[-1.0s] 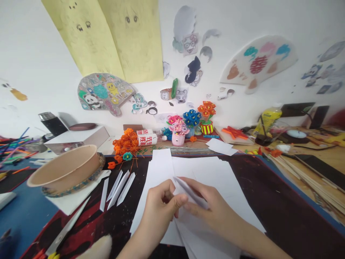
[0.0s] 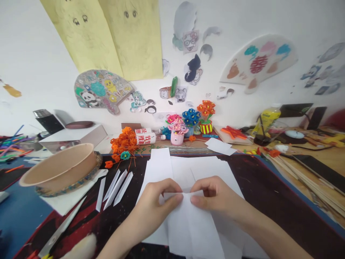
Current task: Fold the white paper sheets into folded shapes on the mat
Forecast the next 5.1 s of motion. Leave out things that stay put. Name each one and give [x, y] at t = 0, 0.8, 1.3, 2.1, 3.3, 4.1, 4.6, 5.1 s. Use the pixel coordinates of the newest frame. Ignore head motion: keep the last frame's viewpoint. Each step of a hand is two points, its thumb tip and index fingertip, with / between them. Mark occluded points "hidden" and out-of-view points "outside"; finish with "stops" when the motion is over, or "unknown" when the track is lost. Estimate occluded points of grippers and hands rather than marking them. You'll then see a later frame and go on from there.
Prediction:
white paper piece: [193, 224] [189, 229] [191, 233] [186, 223] [188, 212] [189, 212] [189, 210] [186, 207]
left hand: [181, 195]/[184, 200] [187, 198]/[188, 210] [190, 202]/[189, 213] [181, 188]/[179, 196] [175, 190]/[171, 203] [176, 190]/[171, 202] [181, 195]/[173, 210] [177, 195]/[171, 211]
right hand: [190, 203]/[189, 203] [188, 203]/[188, 208] [187, 208]/[189, 215] [191, 189]/[192, 198] [189, 183]/[184, 170] [190, 183]/[185, 169] [192, 180]/[188, 168] [193, 183]/[189, 168]

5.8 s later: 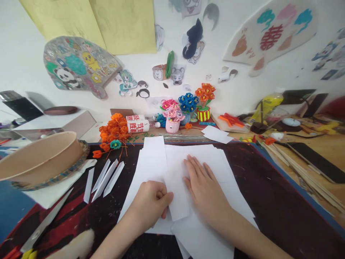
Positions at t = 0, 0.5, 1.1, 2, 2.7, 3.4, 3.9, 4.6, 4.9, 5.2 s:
white paper piece: [178, 196] [176, 196] [172, 177] [171, 200] [169, 179] [173, 184] [182, 174] [181, 205] [173, 187] [177, 177]
left hand: [171, 194]/[165, 207] [172, 201]/[160, 210] [170, 176]/[164, 194] [171, 179]/[165, 186] [172, 179]/[166, 180] [170, 182]/[171, 178] [163, 191]/[181, 178] [175, 184]/[175, 179] [168, 176]/[166, 180] [165, 172]/[163, 175]
right hand: [186, 177]/[184, 162] [187, 177]/[184, 163] [180, 181]/[185, 190] [176, 188]/[184, 201] [176, 190]/[177, 195] [177, 184]/[175, 195] [181, 181]/[174, 196] [173, 193]/[185, 210] [173, 201]/[180, 207] [179, 179]/[180, 182]

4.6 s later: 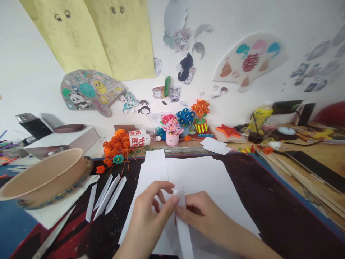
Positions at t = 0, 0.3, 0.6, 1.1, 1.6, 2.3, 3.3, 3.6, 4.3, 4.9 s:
white paper piece: [182, 219] [175, 201] [178, 190] [176, 192] [174, 191] [174, 192] [177, 195] [177, 197] [178, 197] [180, 197]
left hand: [176, 198]/[177, 192] [169, 190]/[168, 194] [166, 186]/[164, 189] [174, 191]/[174, 193] [172, 190]/[174, 193] [171, 189]/[170, 200] [172, 194]/[173, 213] [174, 195]/[173, 212] [176, 197]/[174, 211] [177, 195]/[173, 206]
right hand: [174, 207]/[187, 226] [175, 216]/[182, 222] [180, 193]/[181, 196] [183, 186]/[186, 198] [185, 184]/[189, 200] [187, 186]/[187, 197] [188, 183]/[189, 195] [180, 194]/[184, 202] [183, 200]/[190, 201] [178, 203]/[185, 216]

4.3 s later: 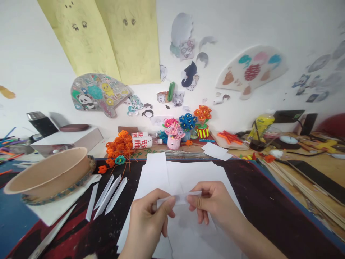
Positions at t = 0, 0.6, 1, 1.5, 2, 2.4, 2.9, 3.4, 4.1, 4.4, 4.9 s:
white paper piece: [180, 199] [181, 199] [184, 201] [182, 199] [186, 190] [191, 192] [184, 184] [186, 187] [187, 193] [186, 196] [186, 199]
left hand: [177, 198]/[175, 213] [178, 196]/[173, 207] [184, 199]/[176, 212] [182, 202]/[176, 217] [175, 193]/[171, 208] [179, 196]/[170, 214] [169, 191]/[163, 207] [176, 195]/[171, 212] [178, 211]/[183, 213] [180, 206]/[182, 211] [183, 210]/[181, 207]
right hand: [184, 202]/[190, 204] [179, 205]/[185, 218] [182, 205]/[187, 220] [184, 200]/[186, 219] [189, 190]/[188, 213] [181, 195]/[184, 212] [202, 175]/[204, 189] [187, 188]/[184, 203] [183, 191]/[178, 189] [185, 193]/[177, 188] [184, 193]/[176, 190]

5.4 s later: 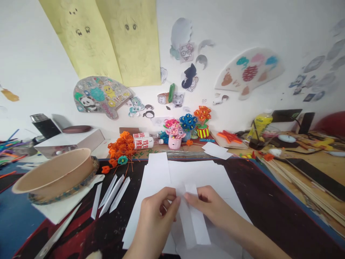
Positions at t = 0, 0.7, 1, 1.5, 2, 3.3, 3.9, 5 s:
white paper piece: [191, 217] [188, 224] [188, 222] [192, 220] [195, 222] [200, 222] [200, 225] [201, 227]
left hand: [178, 198]/[180, 202] [174, 208]/[180, 194] [173, 207]/[181, 192] [182, 198]/[182, 204] [185, 200]/[181, 202] [183, 197]/[183, 203] [191, 207]/[182, 212] [192, 207]/[179, 214]
right hand: [184, 197]/[187, 211] [184, 194]/[187, 216] [184, 193]/[198, 214] [181, 206]/[205, 211] [185, 193]/[205, 208] [184, 209]/[206, 212] [184, 205]/[202, 215] [186, 206]/[206, 213]

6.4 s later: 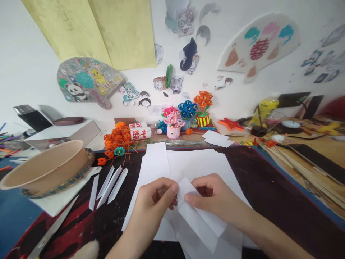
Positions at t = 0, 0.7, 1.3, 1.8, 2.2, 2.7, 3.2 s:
white paper piece: [201, 216] [197, 217] [202, 220] [199, 219] [198, 218] [201, 216] [183, 169]
left hand: [179, 184]/[180, 199] [183, 191]/[181, 202] [182, 188]/[184, 204] [180, 188]/[178, 198] [179, 191]/[173, 209] [178, 184]/[171, 207] [177, 183]/[172, 196]
right hand: [184, 199]/[208, 200] [183, 195]/[206, 200] [184, 204]/[202, 209] [184, 198]/[206, 200] [182, 194]/[203, 202] [183, 198]/[207, 197] [188, 189]/[179, 182]

